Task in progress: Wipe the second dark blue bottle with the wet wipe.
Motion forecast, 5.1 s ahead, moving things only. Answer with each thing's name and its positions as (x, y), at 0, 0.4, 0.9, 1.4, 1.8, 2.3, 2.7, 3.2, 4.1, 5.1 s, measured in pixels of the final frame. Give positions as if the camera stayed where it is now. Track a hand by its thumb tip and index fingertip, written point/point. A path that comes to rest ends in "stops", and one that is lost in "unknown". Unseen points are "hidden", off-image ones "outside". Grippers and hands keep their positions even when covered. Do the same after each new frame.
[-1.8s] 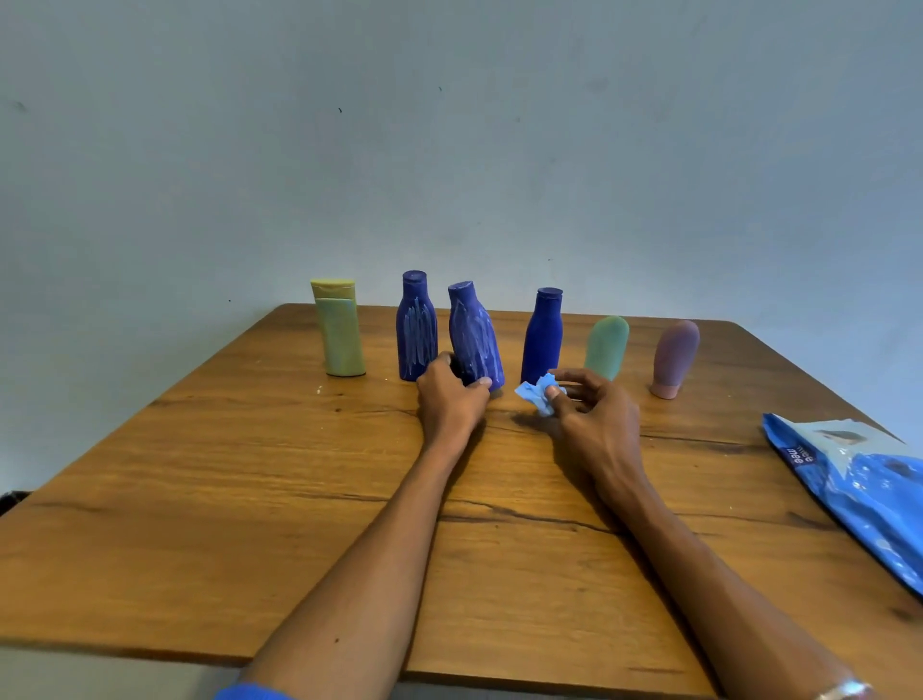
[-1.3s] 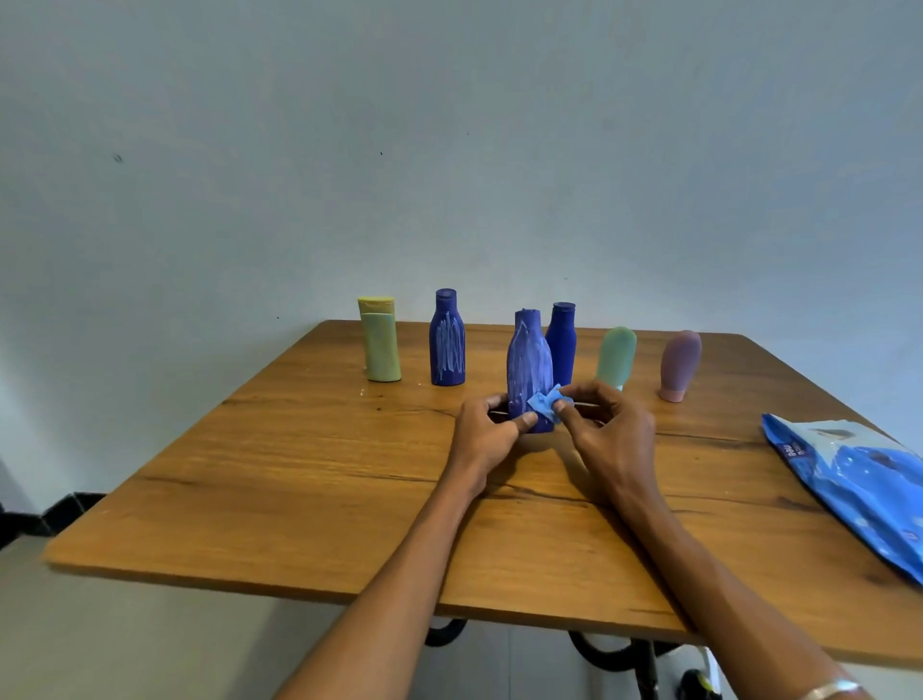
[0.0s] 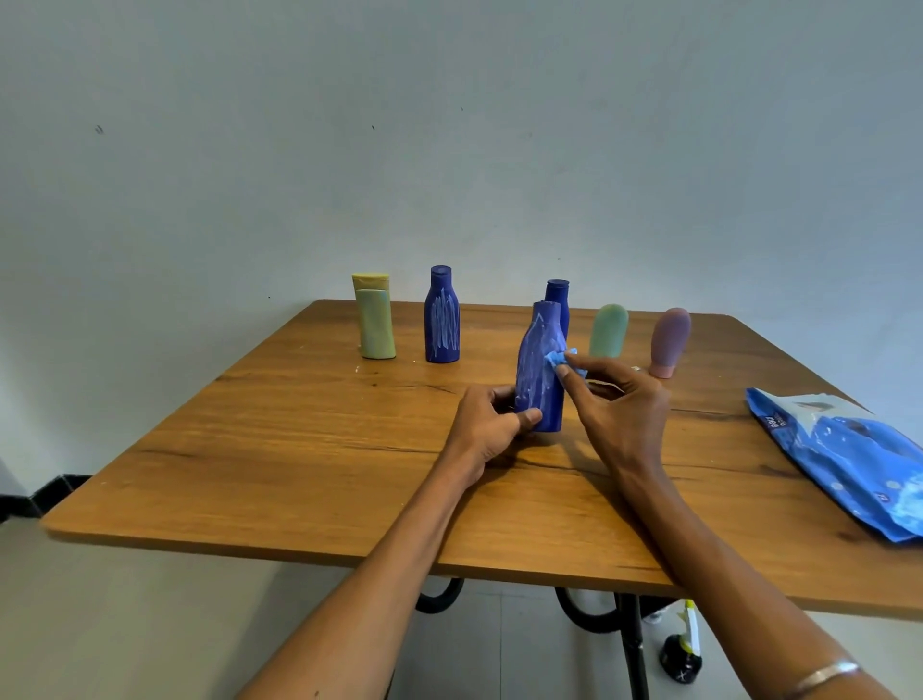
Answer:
dark blue bottle: (541, 368) (527, 358) (528, 361) (530, 365) (532, 368) (528, 367) (532, 367) (522, 363) (530, 362) (519, 356)
light blue wet wipe: (560, 359) (543, 386) (554, 377) (539, 339) (531, 311) (524, 315) (536, 312) (530, 359) (556, 400) (554, 414)
left hand: (537, 409)/(534, 388) (527, 404)/(522, 379) (528, 405)/(525, 383) (530, 407)/(524, 387) (533, 413)/(528, 393) (528, 410)/(518, 388) (528, 408)/(516, 384) (524, 406)/(518, 393) (528, 409)/(528, 396) (523, 399)/(521, 388)
right hand: (564, 371)/(571, 355) (547, 392)/(551, 382) (555, 379)/(557, 368) (546, 342)/(549, 328) (541, 318)/(546, 302) (528, 329)/(526, 314) (543, 316)/(547, 300) (540, 363)/(533, 348) (540, 406)/(534, 394) (532, 419)/(532, 396)

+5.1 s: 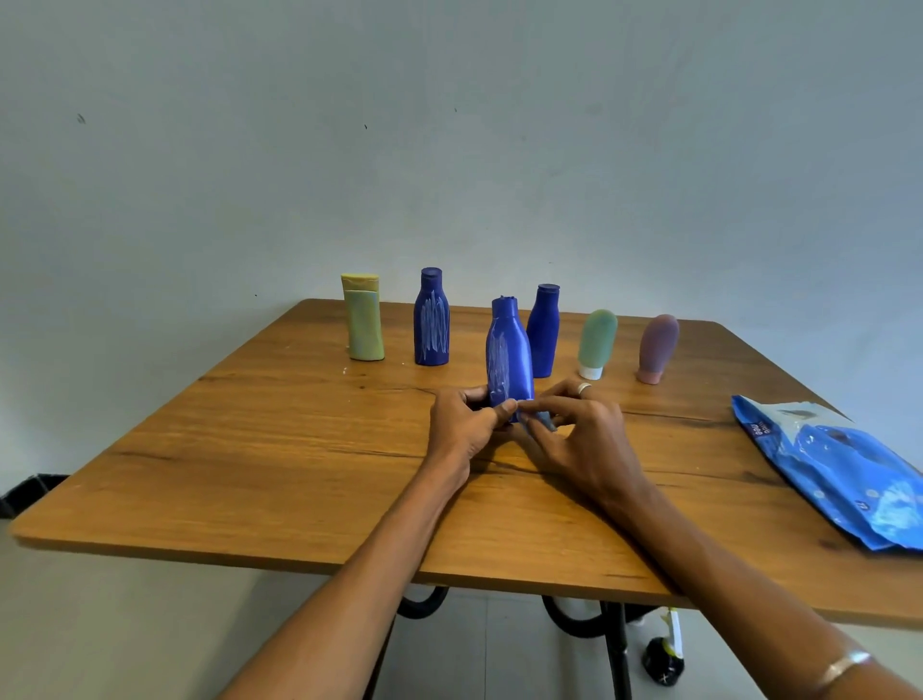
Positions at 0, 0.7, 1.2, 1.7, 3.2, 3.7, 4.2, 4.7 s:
dark blue bottle: (509, 359) (501, 356) (506, 359) (535, 376) (519, 376) (522, 372) (523, 359) (507, 357)
light blue wet wipe: (542, 419) (530, 419) (524, 412) (537, 366) (506, 345) (515, 338) (522, 394) (525, 403)
left hand: (512, 403)/(511, 392) (504, 397)/(510, 396) (510, 395)/(513, 399) (530, 414)/(536, 403) (512, 409)/(516, 401) (511, 408)/(515, 400) (513, 407)/(531, 404) (504, 373)/(516, 392)
right hand: (520, 423)/(521, 401) (516, 432)/(515, 403) (513, 434)/(510, 412) (540, 374)/(543, 351) (511, 348)/(499, 319) (525, 342)/(512, 314) (518, 436)/(504, 403) (524, 422)/(515, 403)

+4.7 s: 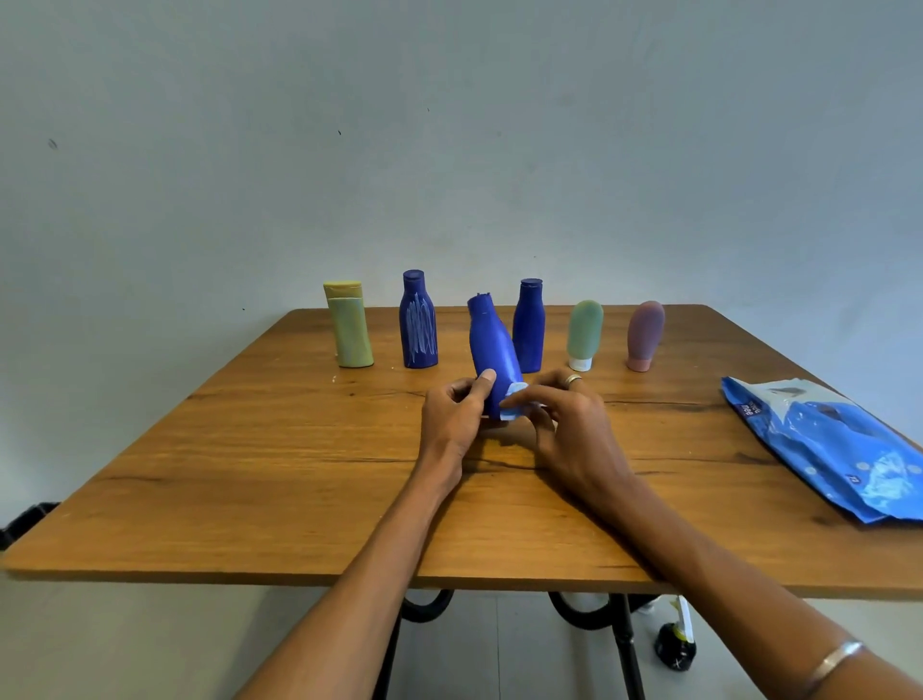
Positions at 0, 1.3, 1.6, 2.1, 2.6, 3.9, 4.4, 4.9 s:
dark blue bottle: (493, 355) (470, 358) (486, 356) (499, 359) (493, 361) (507, 367) stops
light blue wet wipe: (513, 400) (525, 413) (525, 410) (513, 426) hidden (546, 377) (535, 331) (530, 323)
left hand: (491, 371)/(505, 390) (519, 380)/(506, 381) (511, 368)/(513, 381) (480, 356)/(520, 375) (457, 350)/(501, 358) (522, 414)/(526, 386) (522, 410)/(525, 391) (525, 414)/(529, 395)
right hand: (514, 419)/(503, 400) (515, 412)/(516, 387) (517, 407)/(517, 387) (498, 430)/(492, 411) (497, 442)/(485, 416) (538, 376)/(541, 355) (528, 333)/(529, 311) (523, 327)/(520, 304)

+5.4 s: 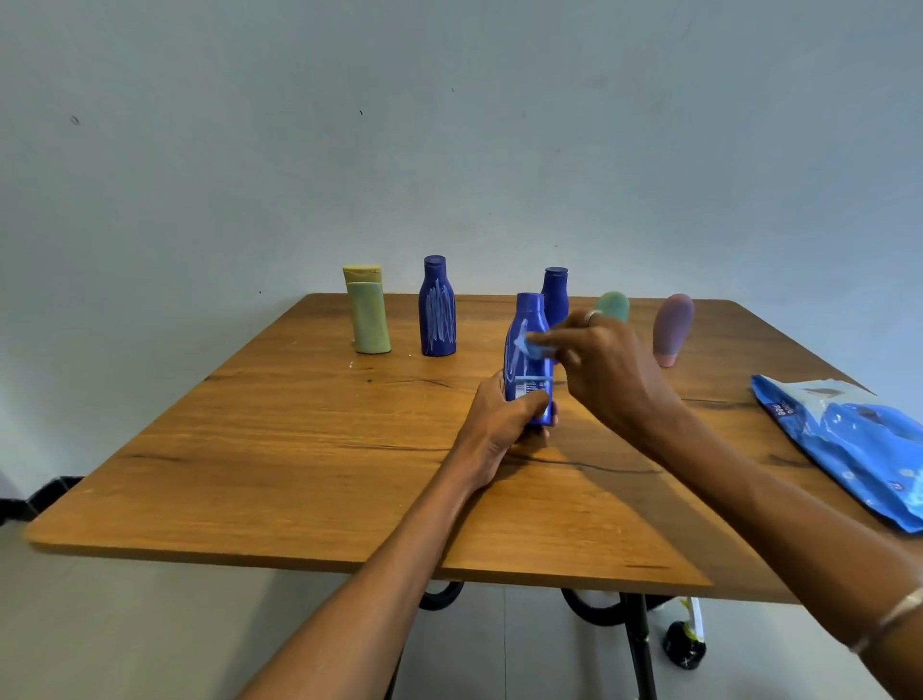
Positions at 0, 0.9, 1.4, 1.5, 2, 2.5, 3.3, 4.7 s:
dark blue bottle: (528, 361) (522, 359) (522, 354) (517, 355) (520, 358) (522, 362) (517, 349) (521, 338)
light blue wet wipe: (532, 346) (511, 308) (515, 291) (510, 295) (505, 301) (506, 341) (525, 383) (513, 386)
left hand: (549, 398)/(546, 382) (544, 400)/(541, 377) (541, 405)/(541, 377) (540, 403)/(541, 378) (542, 400)/(539, 375) (543, 394)/(536, 369) (546, 389)/(537, 368) (547, 408)/(528, 363)
right hand: (558, 354)/(536, 330) (522, 325)/(512, 303) (530, 300)/(519, 281) (522, 315)/(508, 286) (534, 314)/(503, 285) (531, 334)/(498, 308) (550, 392)/(529, 372) (525, 396)/(508, 373)

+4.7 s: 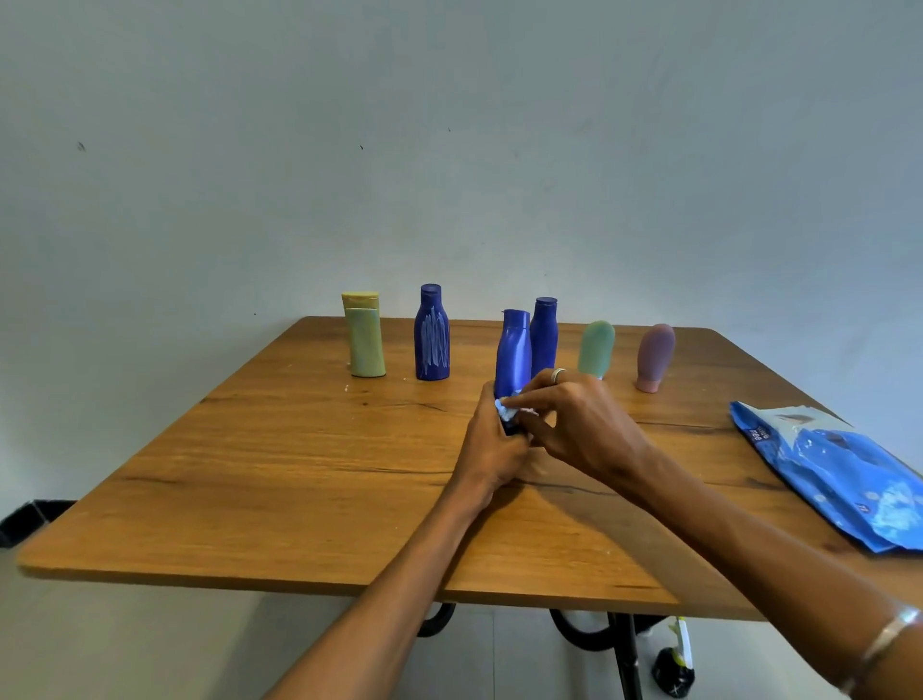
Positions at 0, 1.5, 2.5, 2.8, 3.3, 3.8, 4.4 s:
dark blue bottle: (513, 364) (516, 377) (519, 379) (523, 381) (504, 371) (504, 365) (487, 360)
light blue wet wipe: (506, 410) (532, 329) (536, 332) (543, 340) (527, 424) (510, 436) (512, 423)
left hand: (539, 431)/(520, 387) (534, 426)/(515, 388) (531, 428)/(525, 394) (538, 429)/(536, 400) (518, 398)/(516, 386) (524, 392)/(520, 385) (510, 386)/(502, 381)
right hand: (518, 419)/(502, 397) (533, 318)/(527, 313) (531, 312)/(528, 308) (548, 325)/(551, 316) (532, 419)/(536, 409) (521, 434)/(522, 423) (515, 430)/(511, 426)

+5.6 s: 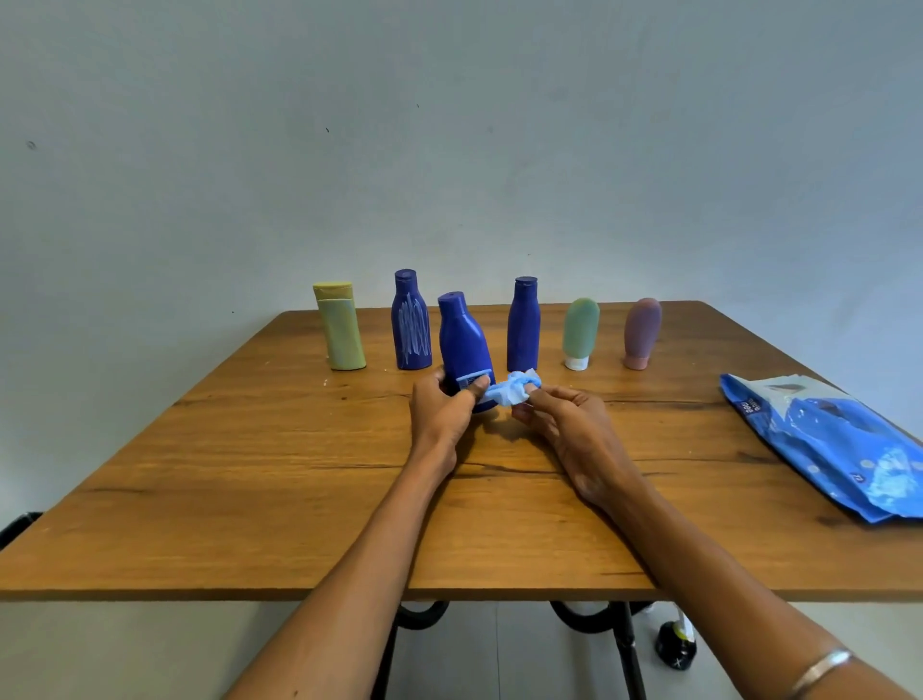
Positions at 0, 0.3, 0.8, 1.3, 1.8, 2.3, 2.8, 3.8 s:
dark blue bottle: (466, 351) (473, 349) (471, 332) stops
left hand: (485, 377)/(470, 367) (485, 375)/(454, 352) (480, 359)/(448, 337) (479, 359)/(451, 330) (498, 333)/(450, 315) (483, 351)/(458, 322) (467, 350)/(453, 322) (450, 360)/(433, 327)
right hand: (527, 389)/(517, 388) (539, 379)/(529, 383) (538, 365)/(529, 357) (535, 373)/(515, 361) (533, 371)/(515, 363) (533, 372)/(517, 364) (532, 375)/(510, 366) (520, 378)/(514, 357)

